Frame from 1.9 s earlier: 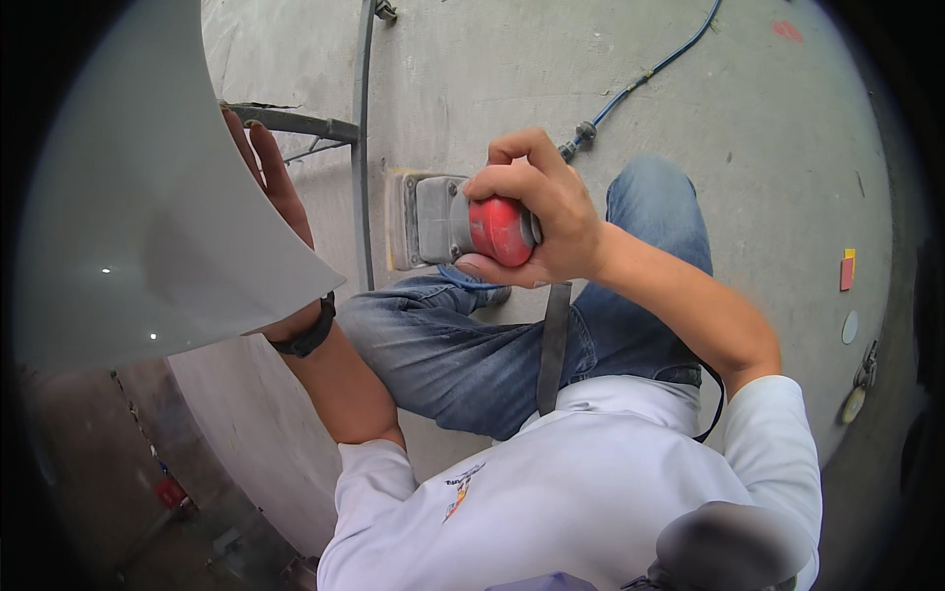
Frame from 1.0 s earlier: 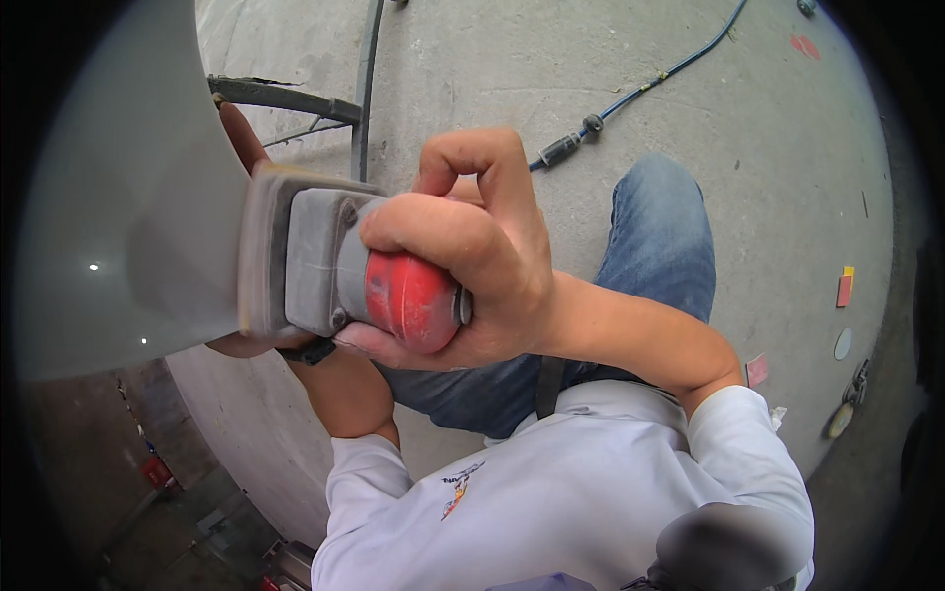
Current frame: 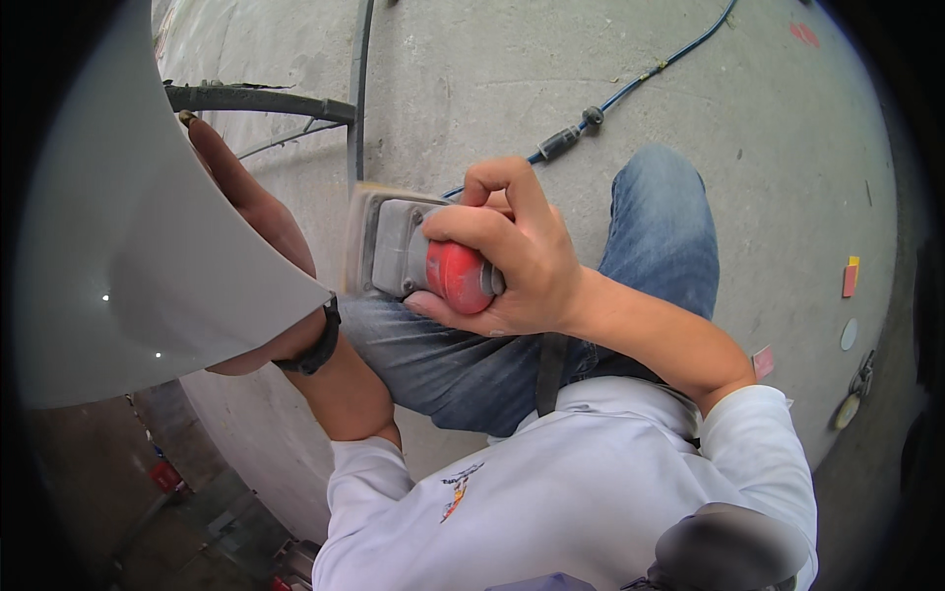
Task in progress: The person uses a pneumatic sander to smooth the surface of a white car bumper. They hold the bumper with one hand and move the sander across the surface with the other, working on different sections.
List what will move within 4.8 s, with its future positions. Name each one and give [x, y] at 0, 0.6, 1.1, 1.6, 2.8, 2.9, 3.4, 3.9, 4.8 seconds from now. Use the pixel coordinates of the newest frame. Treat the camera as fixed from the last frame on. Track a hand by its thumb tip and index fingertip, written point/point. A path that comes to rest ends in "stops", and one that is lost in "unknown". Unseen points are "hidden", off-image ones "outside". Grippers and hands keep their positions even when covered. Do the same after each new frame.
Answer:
red and grey pneumatic sander: [418, 254] [415, 272] [430, 266] [434, 252] [438, 203] [431, 187] [302, 169] [328, 208] [339, 167]
left hand: [136, 328]/[112, 194] [133, 334]/[104, 171] [131, 355]/[95, 193] [146, 320]/[108, 174] [150, 358]/[103, 236] [160, 348]/[124, 243] [137, 372]/[110, 269] [140, 379]/[128, 277] [152, 387]/[125, 288]
right hand: [417, 300]/[425, 228] [413, 322]/[424, 234] [417, 315]/[439, 217] [424, 307]/[447, 213] [431, 244]/[440, 156] [445, 223]/[436, 143] [299, 133]/[303, 150] [311, 177]/[338, 177] [346, 141]/[374, 134]

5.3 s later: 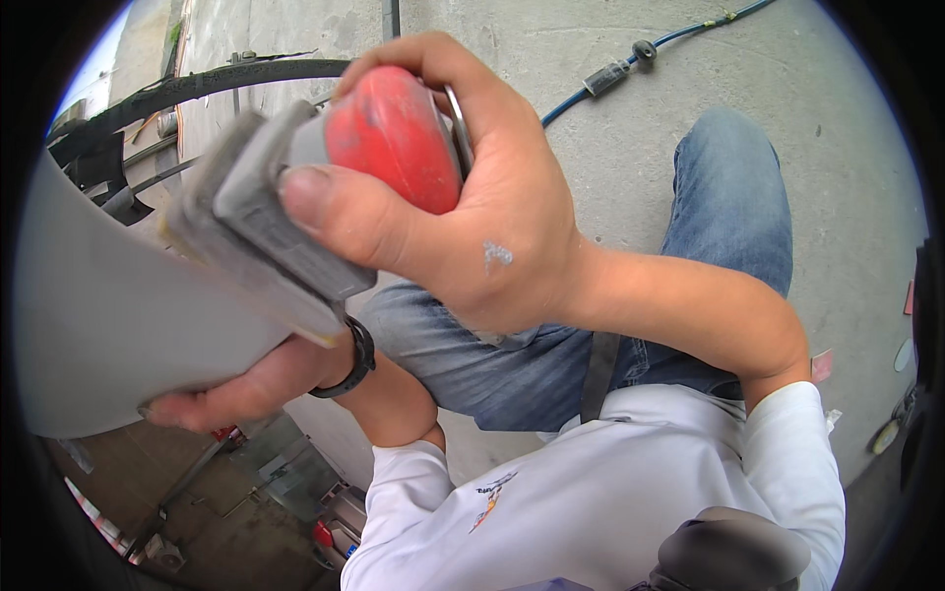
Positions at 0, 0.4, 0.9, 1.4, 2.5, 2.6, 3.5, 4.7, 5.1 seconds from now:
red and grey pneumatic sander: [313, 185] [298, 200] [309, 143] [326, 232] [225, 111] [291, 176] [369, 203] [208, 54] hidden
left hand: [154, 411]/[124, 314] [159, 397]/[128, 306] [153, 416]/[119, 315] [168, 426]/[140, 322] [180, 417]/[154, 324] [183, 415]/[158, 324] [142, 401]/[200, 314] [201, 335]/[185, 281] [272, 233]/[217, 259]
right hand: [279, 208]/[344, 101] [271, 275]/[320, 77] [327, 286]/[364, 104] [337, 274]/[358, 121] [219, 35]/[218, 92] [263, 112]/[257, 137] [372, 193]/[344, 184] unknown

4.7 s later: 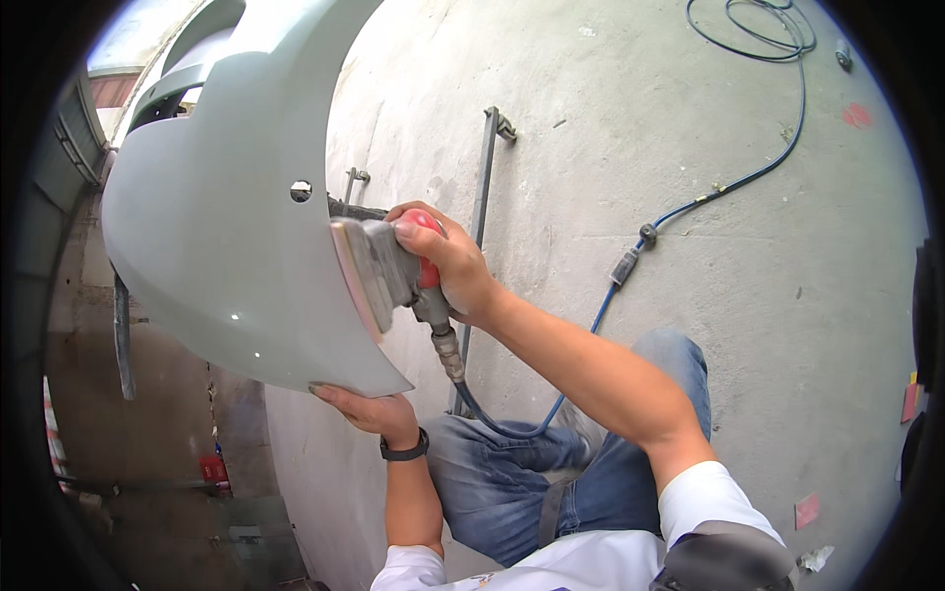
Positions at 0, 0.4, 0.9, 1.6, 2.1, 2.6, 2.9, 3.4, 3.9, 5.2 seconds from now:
red and grey pneumatic sander: [390, 266] [395, 78] [401, 137] outside [380, 71] [369, 90] outside [343, 167] [382, 69] [365, 172]
left hand: [318, 389]/[309, 355] [370, 354]/[327, 352] [364, 392]/[347, 366] [320, 454]/[356, 430] [306, 438]/[354, 404] [312, 426]/[357, 401] [318, 425]/[360, 401] [319, 414]/[322, 389] [309, 429]/[362, 403] [304, 446]/[338, 404]
right hand: [396, 216]/[382, 227] [426, 46]/[408, 62] [416, 99]/[419, 99] outside [373, 87]/[401, 59] [351, 132]/[388, 61] [391, 12]/outside [353, 199]/[352, 164] [364, 99]/[409, 43] [375, 228]/[385, 150]

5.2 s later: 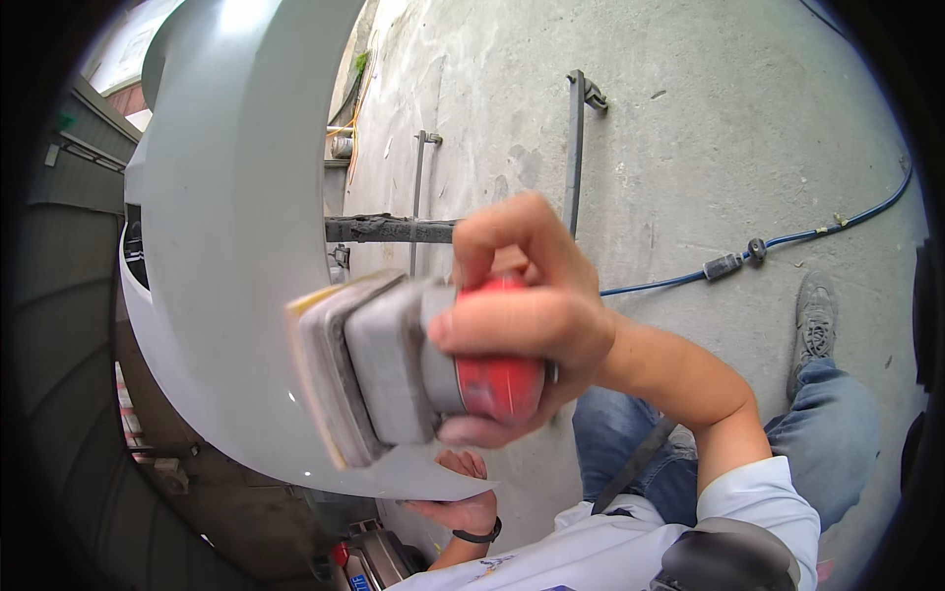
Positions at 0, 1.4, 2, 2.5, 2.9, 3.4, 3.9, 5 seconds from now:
red and grey pneumatic sander: [416, 362] outside outside [289, 291] [363, 459] [380, 520] [357, 523] [336, 498]
left hand: [388, 504]/[420, 463] [389, 493]/[432, 466] [396, 496]/[440, 465] [438, 471]/[446, 430] [470, 445]/[482, 400] [490, 436]/[506, 415] [492, 426]/[508, 437] [502, 405]/[521, 384]
right hand: [444, 424]/[438, 356] outside outside [326, 323]/[243, 234] [409, 473]/[320, 469] [405, 535]/[369, 530] [372, 528]/[350, 526] [376, 525]/[339, 523]

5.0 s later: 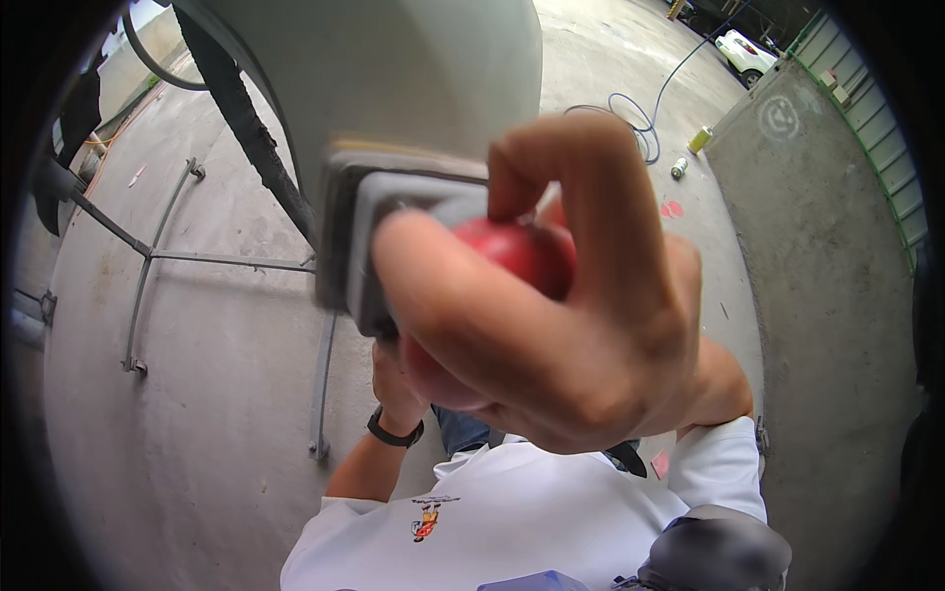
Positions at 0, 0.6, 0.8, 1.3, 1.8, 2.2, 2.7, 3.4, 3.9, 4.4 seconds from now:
red and grey pneumatic sander: [436, 244] [526, 348] [540, 349] [522, 362] [373, 182] [350, 200] [184, 17] hidden [434, 140] outside
left hand: [379, 333]/[403, 302] [337, 358]/[413, 326] [346, 358]/[413, 329] [344, 362]/[422, 333] [355, 358]/[431, 346] [355, 355]/[436, 335] [368, 346]/[443, 339] [373, 342]/[448, 333] [368, 345]/[435, 334] [367, 346]/[432, 334]
right hand: [469, 315]/[458, 283] [529, 381]/[530, 364] [536, 384]/[540, 366] [539, 384]/[520, 389] [466, 237]/[449, 180] [384, 154]/[370, 101] [313, 99]/[321, 54] unknown

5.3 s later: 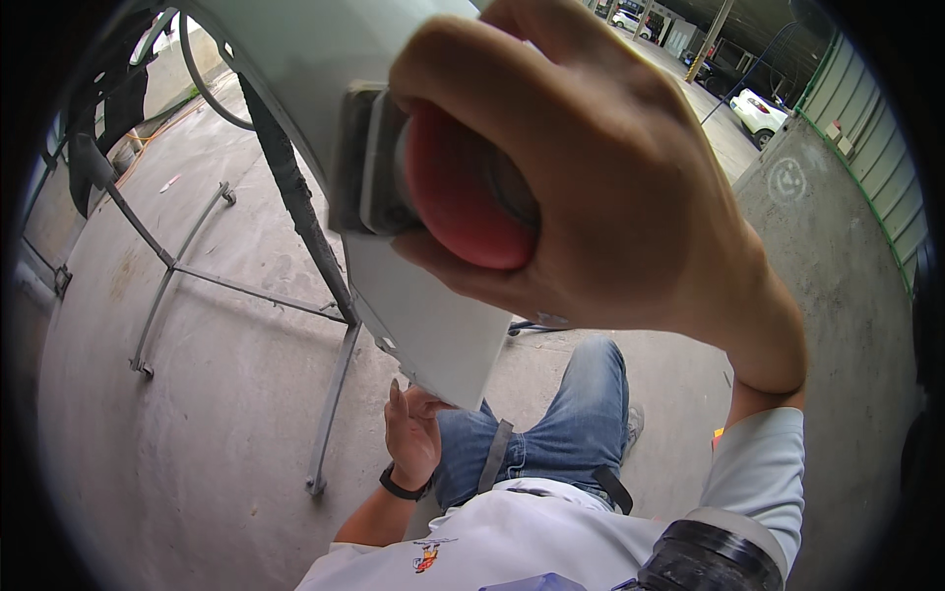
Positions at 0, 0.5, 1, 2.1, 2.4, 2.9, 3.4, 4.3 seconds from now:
red and grey pneumatic sander: [428, 174] [505, 324] [481, 269] [487, 318] [442, 236] [453, 332] [435, 258] [512, 331]
left hand: [378, 393]/[439, 392] [369, 395]/[417, 376] [361, 395]/[407, 384] [370, 404]/[380, 365] [345, 402]/[357, 375] [400, 408]/[398, 373] [375, 417]/[382, 374] [359, 395]/[398, 374]
right hand: [476, 228]/[436, 106] [516, 359]/[524, 326] [509, 311]/[515, 260] [501, 350]/[497, 337] [479, 270]/[543, 279] [473, 386]/[474, 372] [497, 314]/[498, 302] [524, 375]/[520, 342]

